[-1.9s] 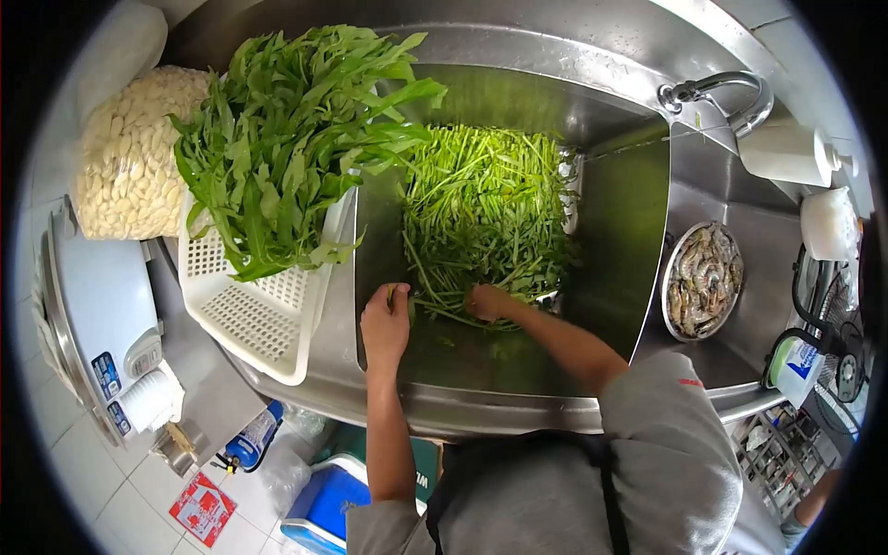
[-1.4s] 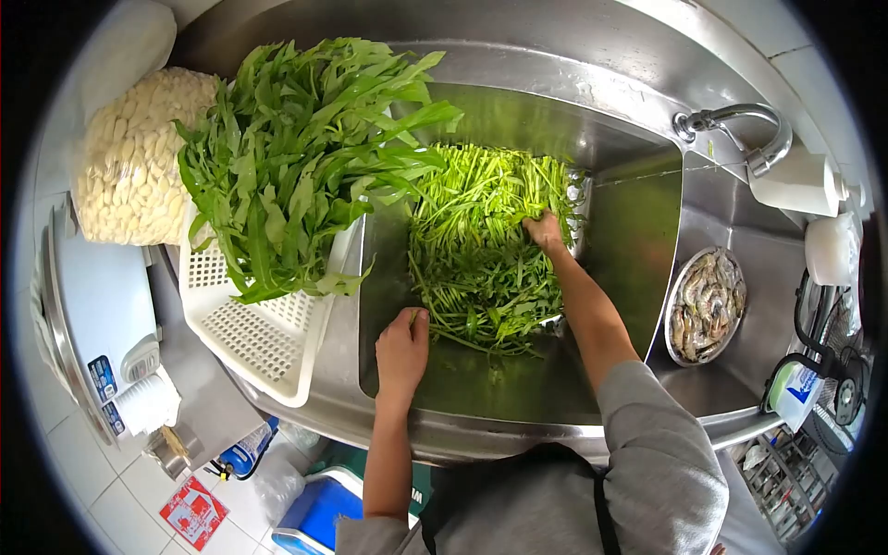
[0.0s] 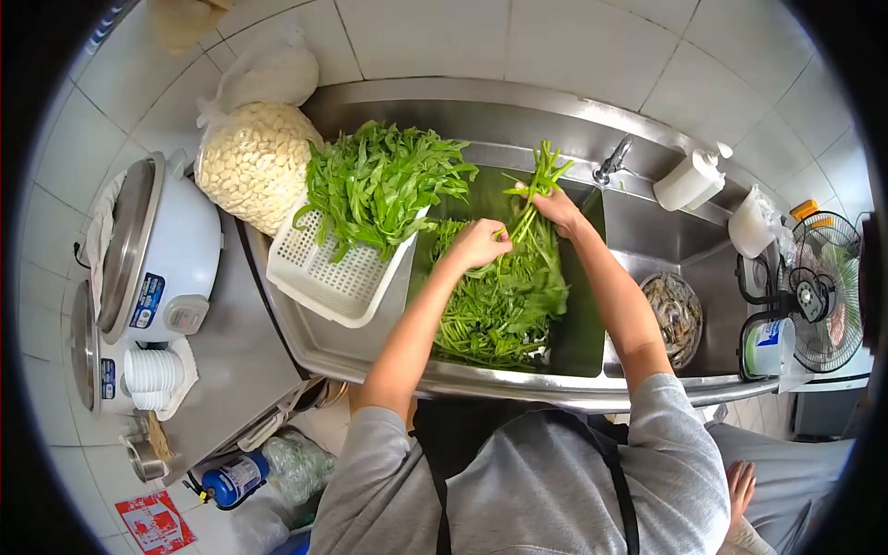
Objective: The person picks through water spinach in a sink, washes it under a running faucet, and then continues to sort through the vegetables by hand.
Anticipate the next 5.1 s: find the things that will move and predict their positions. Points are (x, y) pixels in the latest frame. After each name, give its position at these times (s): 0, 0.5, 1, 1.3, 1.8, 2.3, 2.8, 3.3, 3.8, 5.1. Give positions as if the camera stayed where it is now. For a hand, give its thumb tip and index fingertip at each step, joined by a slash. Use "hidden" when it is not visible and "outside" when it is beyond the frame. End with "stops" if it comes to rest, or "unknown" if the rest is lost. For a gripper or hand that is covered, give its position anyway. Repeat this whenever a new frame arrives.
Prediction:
bunch of water spinach: (531, 219) (507, 238) (502, 235) (526, 235) (541, 256) (581, 237) (555, 252) (528, 249) (526, 261) (525, 257)
left hand: (508, 242)/(501, 241) (480, 238)/(485, 254) (471, 239)/(472, 253) (432, 246)/(439, 254) (463, 249)/(451, 249) (435, 266)/(423, 272) (527, 268)/(517, 266) (504, 260)/(503, 265) (470, 261)/(475, 272) (512, 278)/(510, 275)
right hand: (518, 188)/(519, 193) (487, 195)/(495, 208) (476, 208)/(492, 228) (497, 213)/(505, 217) (521, 255)/(523, 253) (561, 206)/(560, 215) (529, 227)/(528, 230) (504, 224)/(503, 226) (494, 239)/(496, 244) (509, 224)/(520, 236)

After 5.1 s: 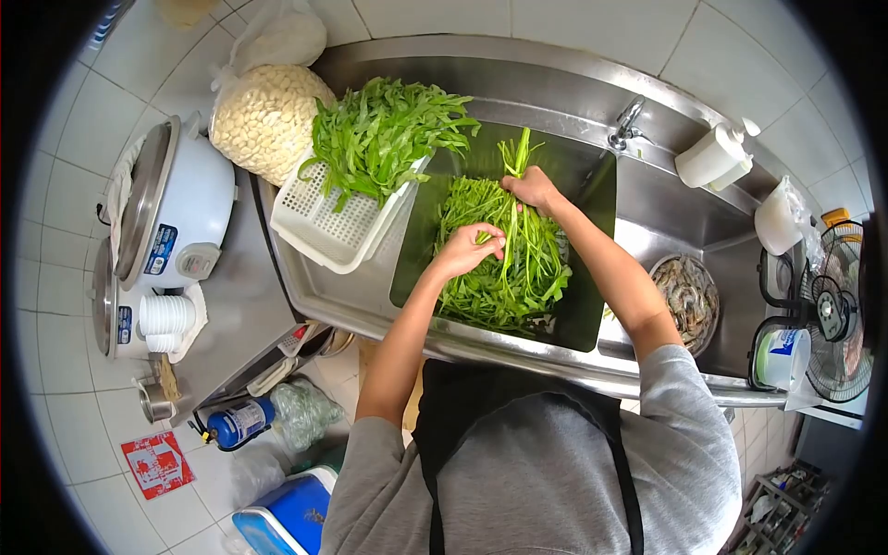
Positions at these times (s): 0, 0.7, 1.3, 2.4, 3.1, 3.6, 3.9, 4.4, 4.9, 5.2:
bunch of water spinach: (519, 215) (509, 209) (517, 208) (547, 209) (536, 199) (523, 201) (532, 200) (549, 202) (523, 200) (507, 236)
left hand: (501, 234)/(502, 232) (469, 214)/(473, 222) (517, 215)/(502, 220) (526, 229)/(515, 226) (499, 216)/(497, 216) (482, 202)/(490, 210) (450, 197)/(457, 203) (456, 182)/(463, 194) (492, 214)/(496, 224) (409, 209)/(416, 213)
right hand: (504, 180)/(518, 193) (499, 170)/(501, 179) (490, 175)/(494, 179) (541, 172)/(531, 182) (517, 162)/(520, 170) (515, 169)/(518, 170) (523, 163)/(524, 165) (534, 168)/(523, 177) (506, 169)/(502, 181) (483, 204)/(489, 214)

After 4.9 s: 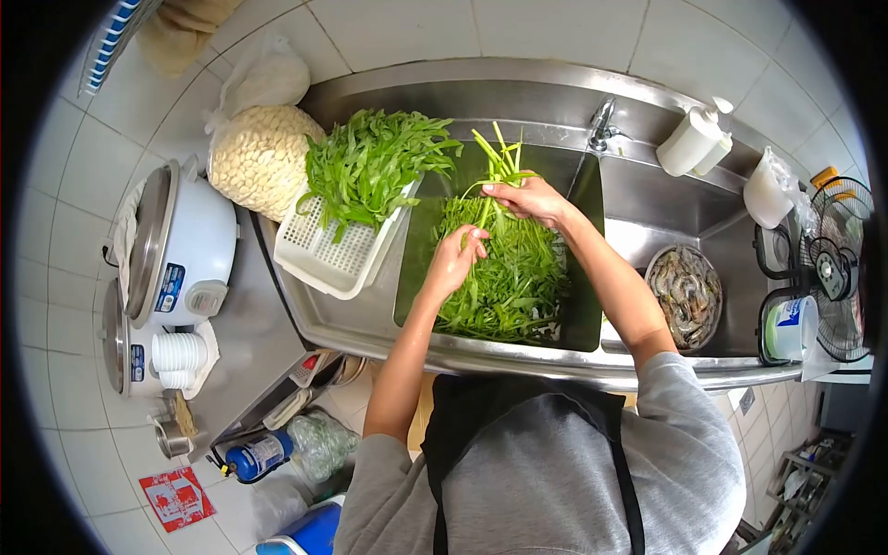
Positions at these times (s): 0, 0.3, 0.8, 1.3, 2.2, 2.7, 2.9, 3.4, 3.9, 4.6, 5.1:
bunch of water spinach: (506, 211) (497, 247) (492, 251) (490, 241) (507, 224) (499, 226) (495, 229) (493, 239) (515, 224) (496, 228) (507, 277)
handful of water spinach leaves: hidden hidden hidden hidden hidden hidden hidden hidden (447, 284) (432, 273) (436, 287)
left hand: (479, 228)/(484, 237) (401, 232)/(408, 235) (482, 269)/(474, 270) (471, 255)/(470, 261) (479, 264)/(479, 266) (484, 256)/(483, 261) (479, 244)/(477, 250) (464, 247)/(466, 257) (485, 250)/(479, 249) (482, 244)/(475, 241) (421, 244)/(426, 253)
right hand: (486, 183)/(485, 195) (471, 219)/(478, 229) (467, 207)/(468, 227) (468, 223)/(483, 234) (487, 182)/(493, 205) (478, 192)/(502, 214) (475, 198)/(499, 219) (474, 201)/(490, 221) (507, 176)/(503, 194) (488, 192)/(483, 215) (504, 263)/(517, 278)

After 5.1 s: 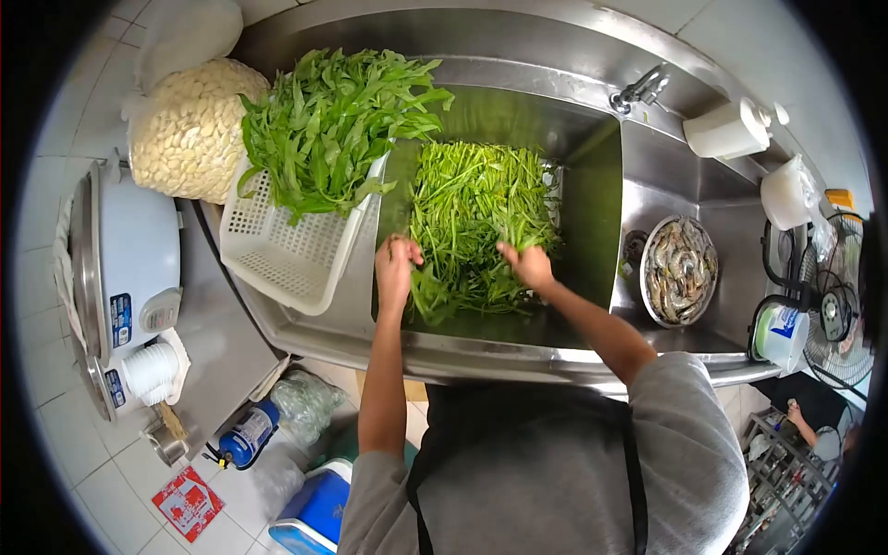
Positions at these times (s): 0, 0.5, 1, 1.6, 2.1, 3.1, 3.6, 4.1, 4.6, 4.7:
bunch of water spinach: (502, 257) (453, 266) hidden hidden hidden hidden hidden hidden hidden hidden
large pile of water spinach: (480, 215) (480, 215) (480, 215) (480, 203) (481, 207) (513, 177) (517, 170) (501, 176) stops
handful of water spinach leaves: (423, 289) (416, 305) (414, 299) hidden hidden hidden hidden hidden hidden hidden
left hand: (401, 235)/(408, 244) (406, 269)/(401, 285) (421, 272)/(410, 282) (453, 171)/(431, 187) (425, 239)/(427, 240) (459, 206)/(462, 216) (469, 298)/(472, 287) (449, 244)/(437, 244) (444, 228)/(433, 230) (448, 219)/(440, 219)
right hand: (500, 242)/(514, 256) (461, 294)/(451, 288) (524, 159)/(539, 164) (520, 161)/(522, 179) (476, 152)/(482, 152) (471, 198)/(462, 173) (482, 178)/(464, 168) (449, 204)/(450, 193) (446, 206)/(441, 198) (445, 192)/(445, 179)

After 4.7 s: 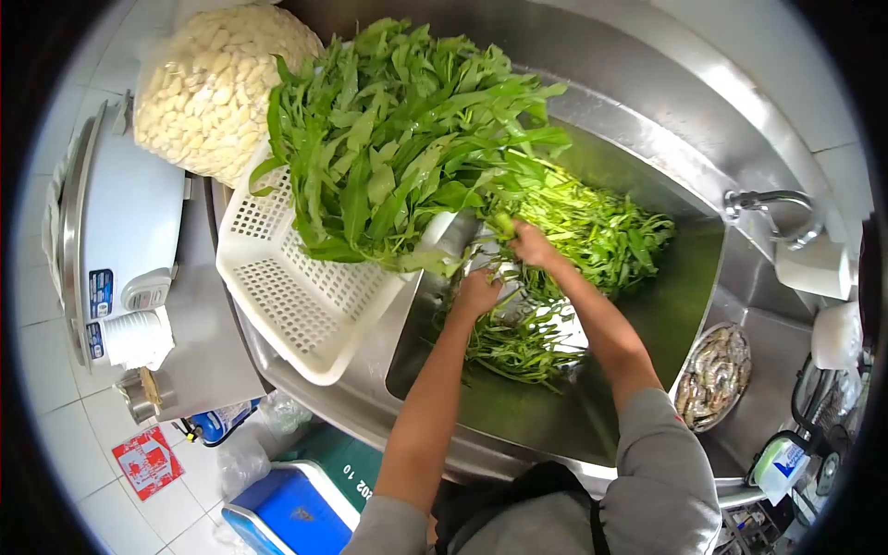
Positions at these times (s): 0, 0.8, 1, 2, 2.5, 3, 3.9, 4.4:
few water spinach stalks: (508, 243) (699, 280) (706, 290) (696, 292) (685, 317) (544, 335) hidden hidden
bunch of water spinach: hidden hidden hidden hidden hidden hidden (605, 209) (694, 176)
left hand: (502, 276)/(491, 271) (649, 279)/(635, 265) (616, 281)/(599, 272) (491, 279)/(493, 279) (620, 402)/(604, 347) (495, 372)/(476, 345) (515, 329)/(502, 318) (614, 284)/(594, 267)
right hand: (506, 239)/(508, 222) (702, 236)/(694, 221) (714, 235)/(709, 227) (738, 210)/(732, 225) (712, 226)/(707, 234) (553, 331)/(554, 325) (590, 187)/(600, 159) (698, 139)/(684, 144)

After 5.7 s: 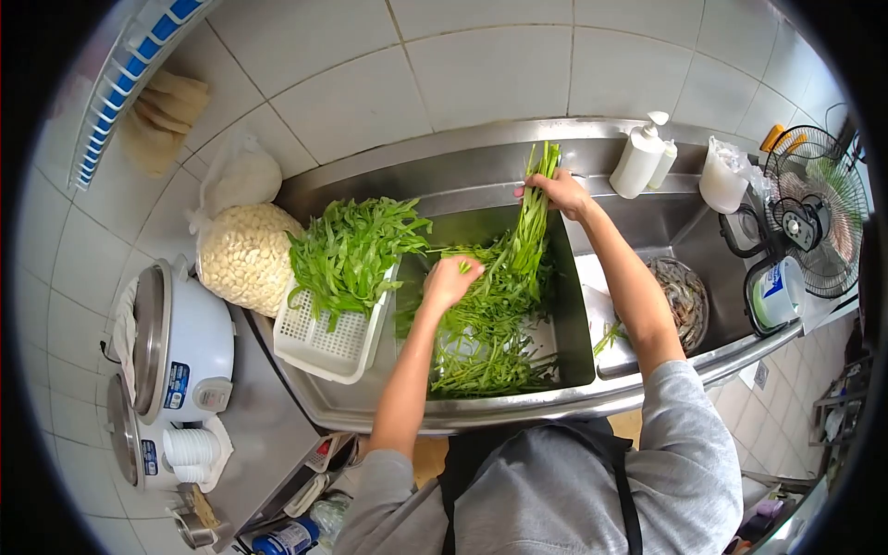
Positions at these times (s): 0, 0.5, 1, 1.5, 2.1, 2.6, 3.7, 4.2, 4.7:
bunch of water spinach: (531, 219) (534, 238) (530, 244) (527, 247) (522, 241) (533, 246) (529, 263) (527, 263) (523, 269)
left hand: (486, 272)/(474, 263) (493, 231)/(484, 232) (508, 232)/(499, 239) (498, 239)/(491, 239) (489, 250)/(489, 259) (432, 245)/(440, 252) (480, 283)/(473, 279) (486, 269)/(478, 267) (482, 261)/(475, 257)
right hand: (529, 176)/(524, 179) (514, 197)/(510, 201) (502, 213)/(512, 219) (504, 212)/(517, 213) (496, 196)/(513, 208) (506, 209)/(515, 216) (507, 221)/(512, 228) (496, 225)/(506, 238) (490, 229)/(500, 245)

